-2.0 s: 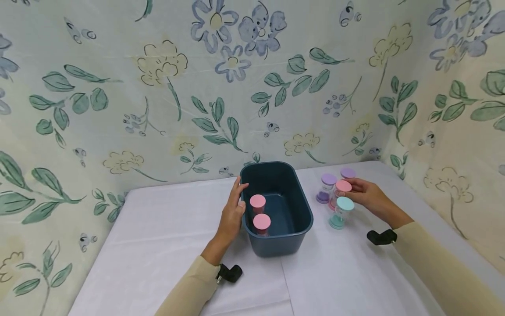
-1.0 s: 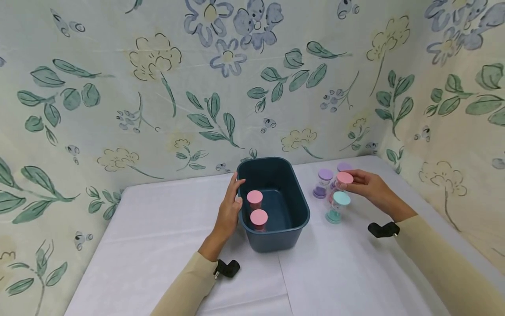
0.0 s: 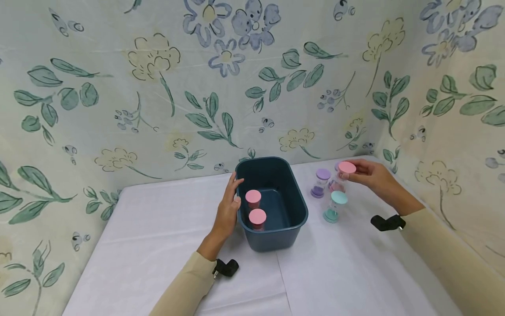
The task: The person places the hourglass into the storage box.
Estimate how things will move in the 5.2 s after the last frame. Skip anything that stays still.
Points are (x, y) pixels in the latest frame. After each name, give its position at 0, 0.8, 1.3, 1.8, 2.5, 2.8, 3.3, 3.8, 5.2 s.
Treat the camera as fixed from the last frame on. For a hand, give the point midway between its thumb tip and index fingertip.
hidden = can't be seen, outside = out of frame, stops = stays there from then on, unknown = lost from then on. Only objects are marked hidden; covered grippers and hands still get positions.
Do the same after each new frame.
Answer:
pink hourglass: (342, 178) (341, 171) (336, 167) (328, 162) (316, 159) (307, 155) (290, 156) (275, 159) (249, 174)
right hand: (349, 170) (348, 160) (342, 155) (335, 151) (322, 147) (312, 145) (293, 144) (276, 148) (249, 167)

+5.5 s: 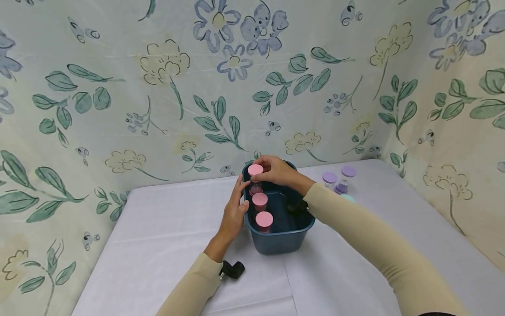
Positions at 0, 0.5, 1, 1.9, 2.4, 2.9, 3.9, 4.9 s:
right hand: (256, 173) (258, 176) (260, 180) (262, 185) (261, 186) (260, 180) (268, 165) (308, 157)

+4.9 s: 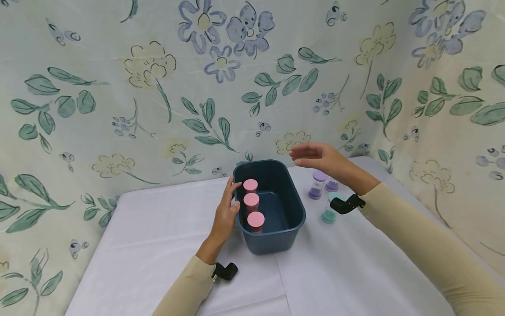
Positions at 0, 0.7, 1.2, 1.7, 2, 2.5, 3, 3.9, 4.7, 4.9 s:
purple hourglass: (334, 183) (334, 183) (334, 183) (334, 183) (334, 183) (333, 177) (333, 178) (334, 174) (337, 160) (337, 157)
right hand: (297, 156) (324, 151) (338, 151) (343, 159) (342, 163) (340, 168) (340, 171) (341, 167) (347, 152) (346, 149)

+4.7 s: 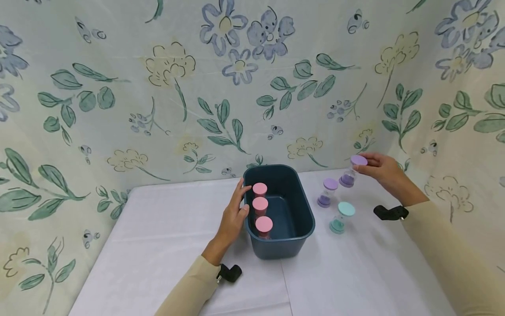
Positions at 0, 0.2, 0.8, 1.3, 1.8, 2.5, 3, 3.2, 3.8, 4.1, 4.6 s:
purple hourglass: (353, 170) (353, 167) (344, 165) (334, 169) (323, 175) (307, 186) (298, 198) (295, 204) (288, 213) (287, 217) (288, 222)
right hand: (361, 161) (361, 158) (352, 155) (341, 158) (330, 166) (312, 178) (301, 191) (297, 197) (290, 209) (290, 212) (291, 218)

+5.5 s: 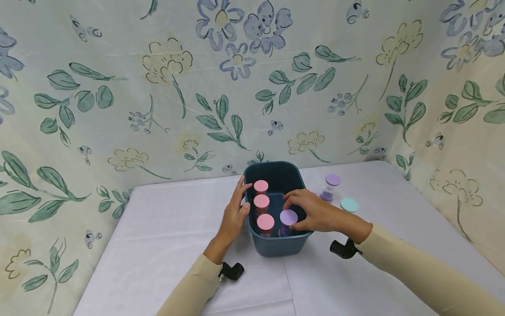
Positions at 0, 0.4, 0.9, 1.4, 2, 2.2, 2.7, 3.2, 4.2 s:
right hand: (291, 221) (292, 223) (290, 221) (291, 219) (292, 214) (295, 208) (308, 197) (324, 193) (345, 198)

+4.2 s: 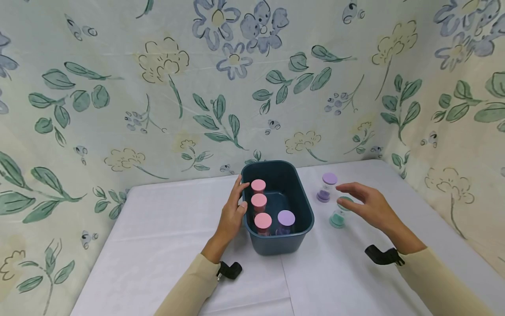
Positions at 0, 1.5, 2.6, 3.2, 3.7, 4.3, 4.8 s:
mint green hourglass: (341, 212) (338, 207) (337, 207) (335, 207) (329, 202) (317, 190) (323, 187)
right hand: (342, 196) (346, 202) (347, 203) (345, 202) (343, 196) (333, 181) (334, 170)

